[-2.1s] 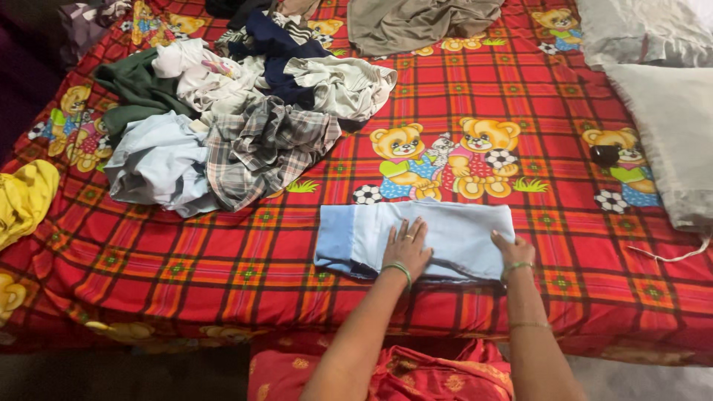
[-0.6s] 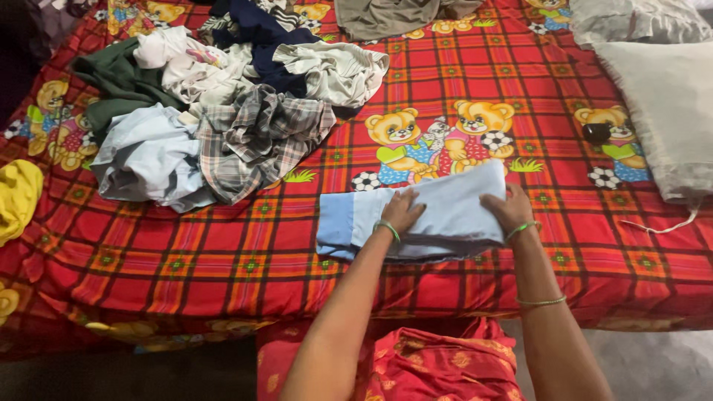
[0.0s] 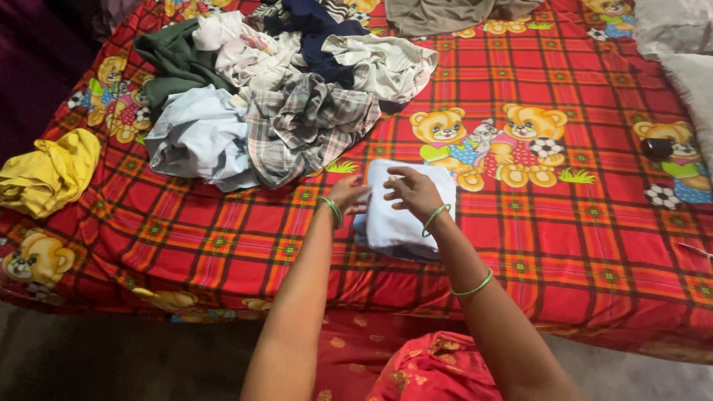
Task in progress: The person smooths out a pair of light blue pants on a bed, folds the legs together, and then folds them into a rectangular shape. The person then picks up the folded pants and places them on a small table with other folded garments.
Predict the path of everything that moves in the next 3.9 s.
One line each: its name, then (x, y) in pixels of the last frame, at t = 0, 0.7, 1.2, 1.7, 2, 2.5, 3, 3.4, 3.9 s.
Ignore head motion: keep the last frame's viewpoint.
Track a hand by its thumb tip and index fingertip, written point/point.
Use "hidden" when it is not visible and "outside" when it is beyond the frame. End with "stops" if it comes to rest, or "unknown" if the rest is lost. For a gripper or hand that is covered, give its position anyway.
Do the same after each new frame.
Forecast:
light blue pants: (408, 212) (397, 215) (397, 215) (397, 215) (397, 215) (397, 215) (397, 215) (392, 217) (390, 213)
left hand: (367, 182)/(372, 177) (406, 205)/(401, 179) (398, 193)/(401, 172) (398, 181)/(400, 167) (400, 182)/(399, 167) (381, 206)/(367, 180) (366, 217)/(345, 194) (365, 218)/(343, 201) (365, 217)/(350, 209)
right hand: (394, 179)/(391, 170) (430, 195)/(440, 179) (403, 186)/(409, 168) (405, 175)/(407, 162) (405, 177)/(408, 163) (405, 205)/(417, 184) (412, 217)/(432, 198) (416, 224)/(444, 210) (417, 221)/(438, 214)

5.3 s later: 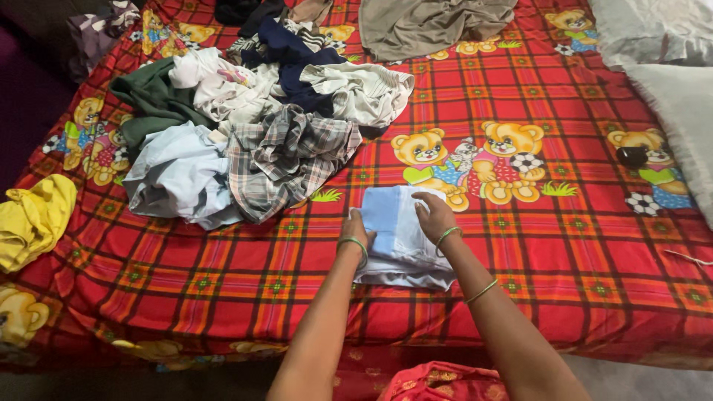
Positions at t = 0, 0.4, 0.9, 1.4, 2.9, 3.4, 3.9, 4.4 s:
light blue pants: (402, 236) (401, 238) (401, 241) (401, 241) (394, 239) (404, 182) (413, 166) (438, 139)
left hand: (376, 230)/(357, 211) (375, 234)/(354, 209) (397, 223)/(393, 202) (394, 227)/(388, 203) (372, 233)/(336, 216) (381, 179)/(349, 155) (389, 163)/(357, 138) (409, 138)/(370, 108)
right hand: (418, 206)/(416, 197) (415, 214)/(413, 204) (400, 222)/(402, 201) (404, 226)/(404, 205) (416, 226)/(437, 202) (425, 175)/(447, 152) (435, 157)/(458, 133) (466, 132)/(494, 104)

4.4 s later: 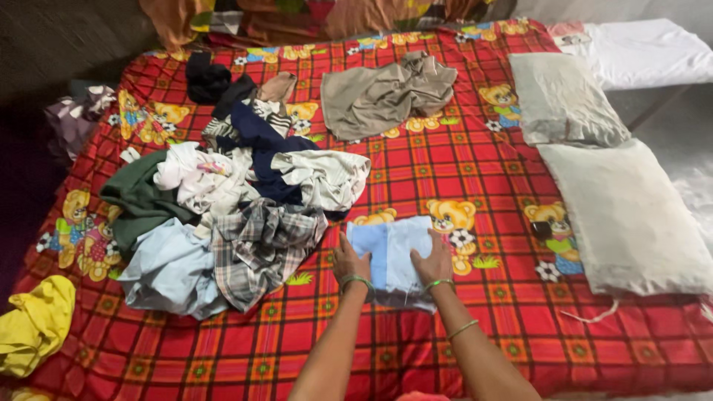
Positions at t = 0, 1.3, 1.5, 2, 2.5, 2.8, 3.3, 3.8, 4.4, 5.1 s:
light blue pants: (391, 261) (533, 270) (551, 283) (605, 308) (678, 330) outside outside outside outside outside
left hand: (370, 255)/(338, 233) (507, 251)/(487, 213) (530, 260)/(514, 218) (585, 282)/(586, 248) (657, 300)/(660, 266) (698, 314)/(703, 279) outside outside outside outside
right hand: (412, 253)/(432, 230) (563, 276)/(603, 264) (584, 291)/(629, 283) (640, 319)/(690, 319) outside outside outside outside outside outside

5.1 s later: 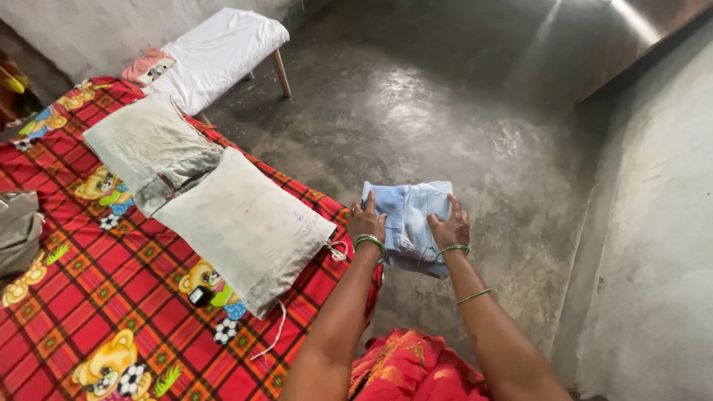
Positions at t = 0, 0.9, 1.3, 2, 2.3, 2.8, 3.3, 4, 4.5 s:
light blue pants: (408, 225) (419, 160) (413, 142) (418, 125) (419, 119) (405, 109) (375, 96) (341, 66) (332, 50)
left hand: (385, 216)/(369, 191) (398, 154)/(382, 132) (393, 138)/(378, 117) (400, 125)/(381, 109) (402, 120)/(381, 107) (388, 112)/(367, 100) (359, 99)/(338, 87) (326, 73)/(305, 63) (318, 59)/(298, 51)
right hand: (428, 216)/(452, 195) (438, 149)/(456, 130) (432, 132)/(449, 113) (432, 114)/(441, 94) (431, 108)/(437, 87) (415, 96)/(419, 77) (384, 83)/(387, 65) (347, 53)/(347, 34) (337, 37)/(334, 19)

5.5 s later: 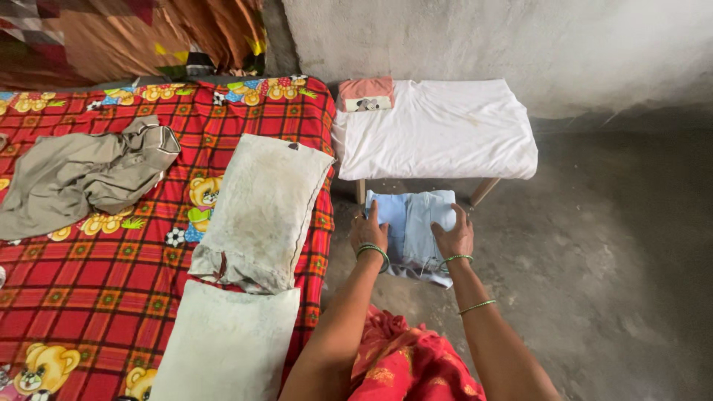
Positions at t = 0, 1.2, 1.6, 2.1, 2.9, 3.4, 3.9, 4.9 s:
light blue pants: (410, 235) (407, 142) (386, 110) (375, 96) (362, 89) (353, 93) (349, 105) (344, 105)
left hand: (386, 225)/(373, 199) (383, 141)/(366, 120) (365, 108)/(350, 88) (355, 92)/(343, 73) (343, 92)/(333, 74) (334, 98)/(326, 80) (333, 105)/(325, 88) (343, 107)/(340, 95)
right hand: (432, 225)/(454, 204) (423, 131)/(438, 109) (403, 100)/(418, 80) (391, 89)/(405, 73) (374, 84)/(385, 69) (365, 92)/(374, 78) (363, 108)/(369, 94) (346, 104)/(347, 94)

